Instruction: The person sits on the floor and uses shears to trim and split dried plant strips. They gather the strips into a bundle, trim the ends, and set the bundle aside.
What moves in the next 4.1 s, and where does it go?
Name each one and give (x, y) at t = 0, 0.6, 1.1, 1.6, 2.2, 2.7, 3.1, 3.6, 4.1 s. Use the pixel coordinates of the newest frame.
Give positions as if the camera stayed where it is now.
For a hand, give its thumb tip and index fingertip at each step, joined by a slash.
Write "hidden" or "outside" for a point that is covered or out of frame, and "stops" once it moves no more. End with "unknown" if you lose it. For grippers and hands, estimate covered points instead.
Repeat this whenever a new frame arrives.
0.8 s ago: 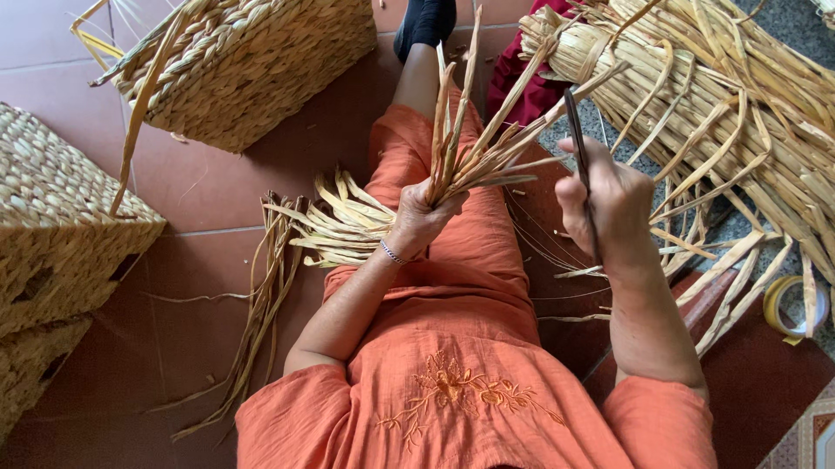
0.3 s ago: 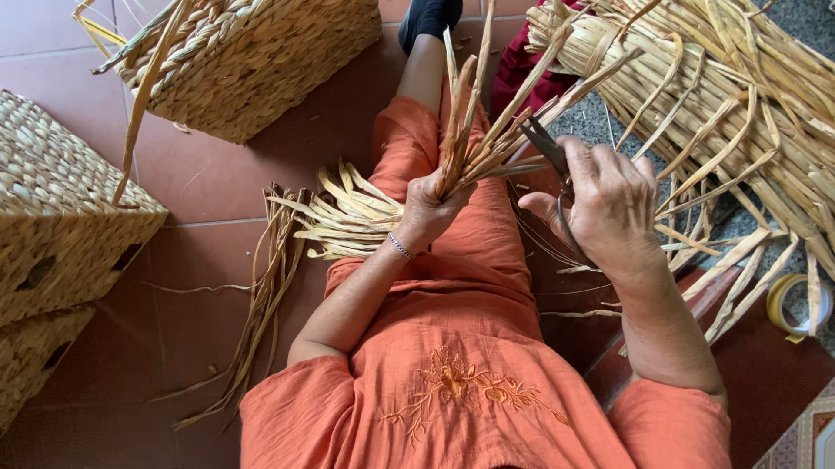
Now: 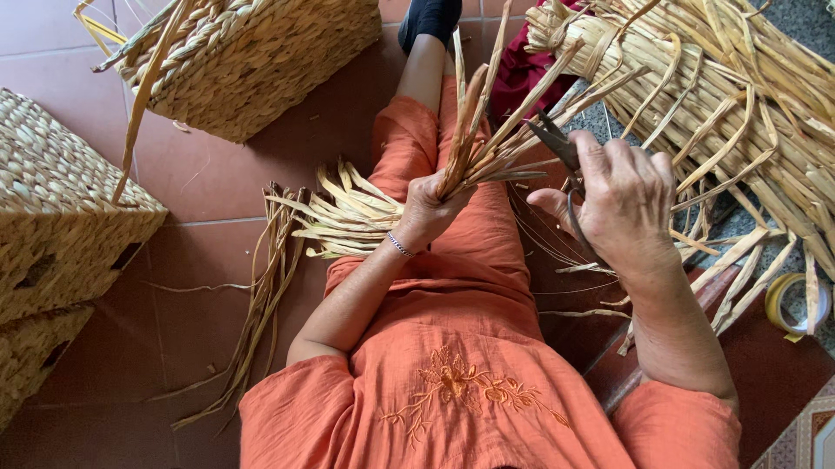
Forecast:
black metal shears: (569, 167) (527, 193) (524, 204) (566, 171) (581, 168) (616, 169) (613, 155) (549, 168) (451, 162)
handful of cut dried plant strips: (431, 193) (438, 192) (438, 194) (437, 191) (441, 195) (442, 198) (440, 199) (250, 190) hidden
left hand: (475, 186)/(469, 180) (478, 179)/(471, 175) (476, 184)/(476, 163) (472, 183)/(472, 164) (470, 187)/(473, 165) (467, 188)/(471, 167) (466, 190)/(471, 170) (300, 119)/(283, 92) unknown
right hand: (531, 201)/(579, 137) (510, 199)/(517, 172) (499, 205)/(520, 168) (557, 191)/(543, 167) (574, 183)/(565, 161) (593, 173)/(613, 140) (610, 166)/(594, 153) (552, 169)/(530, 165) (457, 141)/(442, 165)

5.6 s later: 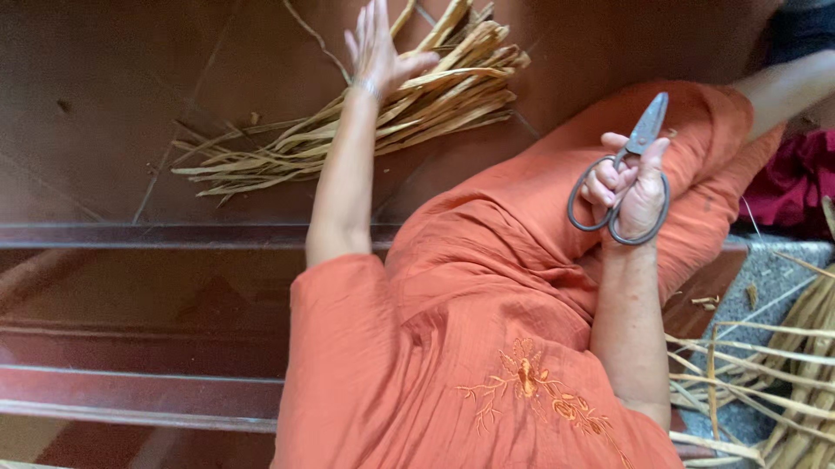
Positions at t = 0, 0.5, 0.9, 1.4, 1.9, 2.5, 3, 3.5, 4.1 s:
black metal shears: (629, 167) (621, 163) (604, 176) (692, 277) (750, 455) (764, 437) outside outside outside
handful of cut dried plant strips: (378, 115) (390, 126) (410, 108) (464, 85) (607, 209) stops
large tied bundle of dried stalks: (802, 371) (802, 371) (802, 371) (802, 371) (802, 371) (802, 371) (802, 371) outside outside
bunch of long loose dried strips: (757, 365) (757, 365) (757, 365) (757, 365) (757, 365) (752, 394) (780, 442) outside (759, 421)
left hand: (452, 57)/outside (480, 157)/(487, 50) (476, 66)/(476, 39) (489, 84)/outside (688, 154)/(719, 144) (703, 369)/(743, 350) (768, 326)/outside (777, 290)/(832, 315) (756, 379)/(762, 348)
right hand: (671, 145)/(610, 148) (658, 142)/(600, 137) (636, 154)/(581, 151) (710, 271)/(672, 247) (754, 442)/(763, 448) (775, 416)/(769, 420) (791, 453)/(792, 465) outside (742, 452)/(766, 460)

